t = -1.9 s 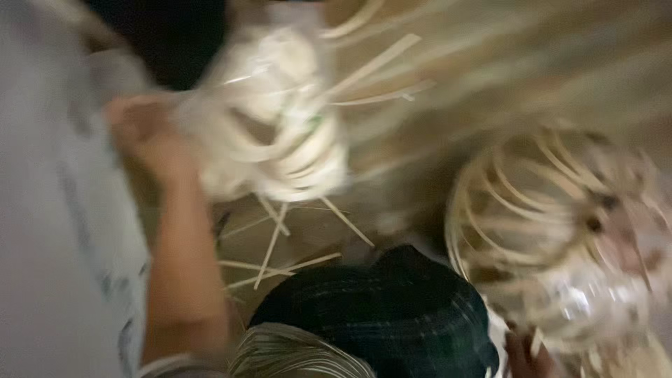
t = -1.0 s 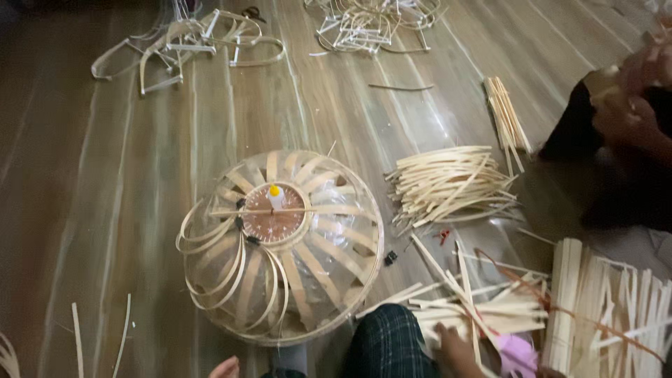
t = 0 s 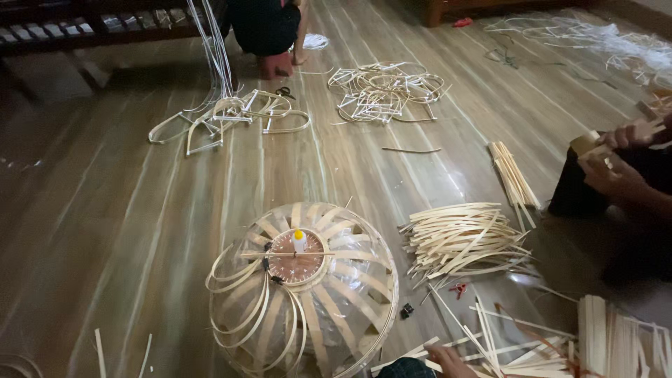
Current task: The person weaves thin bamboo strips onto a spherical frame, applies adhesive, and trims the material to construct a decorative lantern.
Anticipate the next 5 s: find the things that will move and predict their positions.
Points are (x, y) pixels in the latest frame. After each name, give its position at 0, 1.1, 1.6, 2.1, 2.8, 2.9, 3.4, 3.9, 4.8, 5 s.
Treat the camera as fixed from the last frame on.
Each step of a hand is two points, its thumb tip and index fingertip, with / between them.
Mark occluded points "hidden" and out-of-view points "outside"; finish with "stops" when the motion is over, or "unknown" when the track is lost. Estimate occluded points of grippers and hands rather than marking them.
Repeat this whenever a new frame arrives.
round bamboo lantern frame: (303, 289) (303, 289) (303, 289) (303, 289) (314, 280) (312, 283) (318, 291) (314, 282) stops
thin bamboo strip: hidden (340, 373) (336, 366) (339, 367) (353, 266) (346, 271) (357, 300) (334, 313) (328, 308) (335, 316)
right hand: (427, 363)/(423, 341) (346, 368)/(333, 338) (349, 377)/(342, 364) outside (368, 276)/(364, 265) (369, 277)/(365, 267) (373, 315)/(371, 307) (355, 331)/(349, 312) (350, 332)/(341, 313) (361, 327)/(352, 312)

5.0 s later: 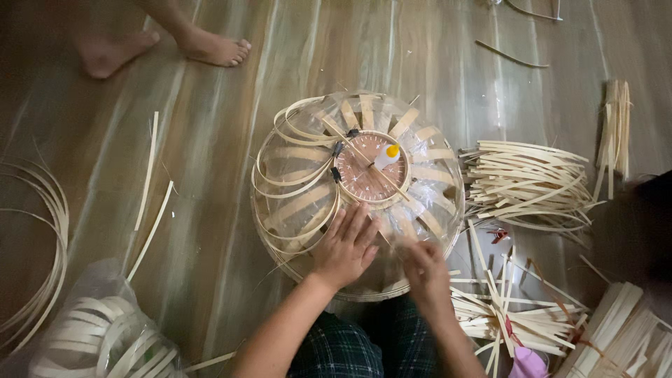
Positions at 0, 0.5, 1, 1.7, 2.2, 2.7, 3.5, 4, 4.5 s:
glue bottle with yellow cap: (387, 156) (387, 156) (387, 156) (387, 156) (387, 156) (387, 156) (387, 156) (403, 186) (378, 227)
thin bamboo strip: (383, 242) (385, 243) (384, 243) (381, 249) (383, 248) (381, 250) (389, 257) (394, 268) hidden
thin bamboo strip: hidden (387, 223) (385, 224) (386, 247) (389, 246) (388, 225) (392, 229) (404, 239) hidden
right hand: (404, 258)/(400, 242) (396, 241)/(393, 219) (394, 246)/(393, 226) (390, 272)/(388, 261) (397, 271)/(396, 258) (406, 242)/(401, 226) (400, 208)/(407, 186) (396, 195)/(413, 180) (372, 238)/(388, 215)

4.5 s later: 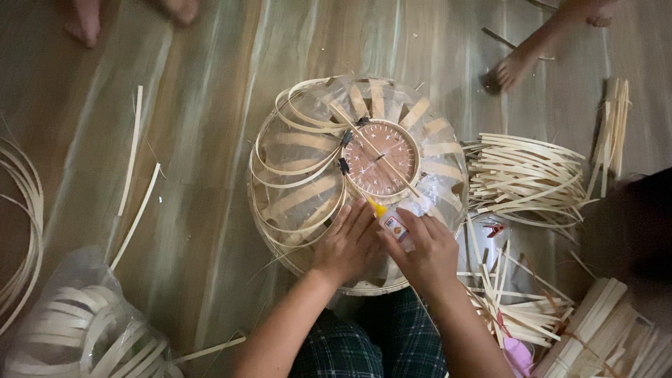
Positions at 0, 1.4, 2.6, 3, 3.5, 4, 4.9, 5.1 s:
glue bottle with yellow cap: (392, 223) (386, 220) (371, 158) stops
knife with wooden handle: hidden (399, 150) (406, 129) (417, 138) (469, 303) hidden hidden hidden
thin bamboo strip: hidden hidden (402, 262) (408, 268) (414, 275) (418, 277) (415, 288) (419, 292)
thin bamboo strip: hidden hidden hidden (419, 239) (433, 248) (439, 252) (432, 254) (431, 253)
right hand: (383, 233)/(400, 211) (376, 226)/(393, 206) (378, 176)/(396, 145) (415, 162)/(427, 143) (460, 304)/(466, 303) (424, 244)/(429, 234) (463, 291)/(462, 288) (461, 284)/(461, 278)

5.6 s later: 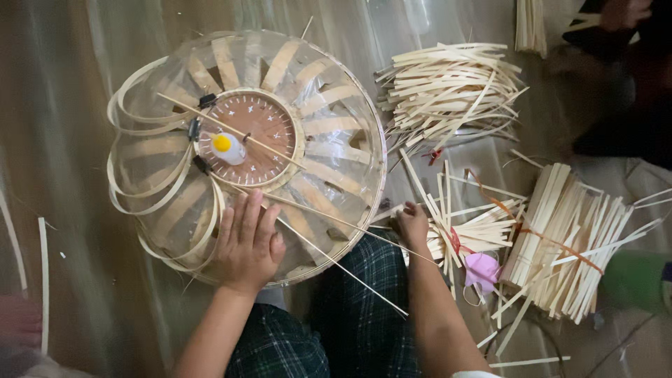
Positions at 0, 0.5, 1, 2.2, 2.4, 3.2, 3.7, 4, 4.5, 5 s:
black binder clip: (384, 204) (385, 201) (386, 198) (395, 203) (401, 206) (493, 219) (220, 209) (187, 211) stops
thin bamboo strip: (331, 259) (331, 251) (331, 248) (334, 248) (333, 248) (329, 265) (314, 259) (313, 246) (312, 251) (318, 245)
thin bamboo strip: (341, 222) (350, 211) (349, 208) (352, 208) (351, 208) (332, 228) hidden hidden hidden (304, 246)
left hand: (275, 230)/(274, 204) (276, 231)/(275, 203) (274, 229)/(273, 202) (274, 229)/(273, 203) (274, 229)/(273, 203) (273, 232)/(268, 204) (278, 238)/(267, 212) (279, 240)/(269, 210) (272, 240)/(261, 210) (287, 236)/(265, 206)
right hand: (398, 210)/(402, 202) (382, 199)/(384, 196) (395, 198)/(393, 195) (398, 196)/(393, 202) (402, 195)/(398, 199) (492, 228)/(497, 225) (251, 209)/(257, 188) (226, 198)/(232, 185) (209, 196)/(220, 175) (318, 308)/(307, 276)

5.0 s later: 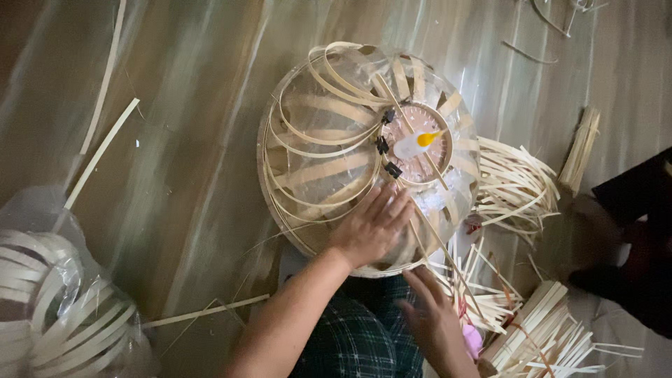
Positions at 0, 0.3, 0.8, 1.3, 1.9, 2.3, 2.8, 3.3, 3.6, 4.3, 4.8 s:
round bamboo lantern frame: (369, 161) (369, 161) (369, 161) (371, 160) (399, 154) (426, 189) (426, 189) (426, 189) (426, 189) (426, 162) (415, 161)
thin bamboo strip: (422, 250) (416, 252) (411, 263) (426, 249) (484, 224) (484, 224) (484, 224) (484, 224) (459, 221) (453, 238) (421, 233)
thin bamboo strip: (441, 244) (448, 249) (493, 230) stops
left hand: (402, 230)/(413, 198) (399, 224)/(413, 197) (345, 194)/(342, 176) (281, 225)/(281, 222) (316, 251)/(318, 254) (301, 246)/(304, 241) (228, 212)/(238, 201) (227, 238)/(228, 247) (239, 240)/(233, 243) (299, 228)/(290, 216) (306, 234)/(292, 214)
right hand: (402, 301)/(410, 270) (421, 317)/(420, 291) (425, 325)/(415, 304) (390, 323)/(392, 308) (352, 271)/(357, 257) (419, 257)/(415, 257) (550, 229)/(535, 224) (542, 210)/(580, 203) (471, 250)/(480, 232) (384, 305)/(385, 292) (347, 265)/(335, 242)

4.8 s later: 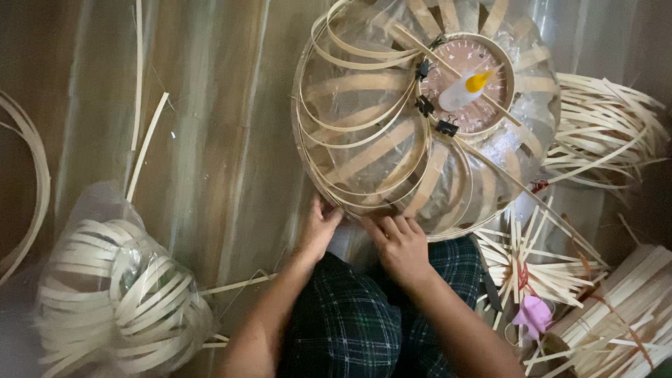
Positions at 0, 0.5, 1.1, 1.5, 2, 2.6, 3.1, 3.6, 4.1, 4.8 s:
round bamboo lantern frame: (425, 116) (429, 119) (432, 122) (430, 122) (425, 110) (421, 112) (431, 113) (423, 112) (420, 106) (437, 108)
thin bamboo strip: (466, 200) (464, 198) (462, 200) (455, 198) (450, 187) (449, 189) (473, 189) (473, 187) (481, 187) (567, 221)
thin bamboo strip: (530, 194) (530, 194) (530, 194) (530, 194) (530, 194) (515, 229) (485, 196) (485, 194) (490, 194) (593, 236)
left hand: (341, 208)/(326, 188) (341, 208)/(330, 194) (339, 207)/(324, 189) (339, 207)/(330, 195) (347, 219)/(332, 194) (347, 219)/(334, 203) (351, 218)/(341, 197) (353, 215)/(346, 198) (351, 215)/(344, 196) (331, 213)/(320, 186)
right hand: (380, 238)/(365, 215) (373, 240)/(362, 216) (373, 238)/(363, 216) (368, 242)/(362, 222) (500, 211)/(521, 191) (453, 312)/(446, 293) (393, 236)/(387, 219) (391, 235)/(383, 217) (387, 237)/(379, 218) (492, 191)/(522, 176)

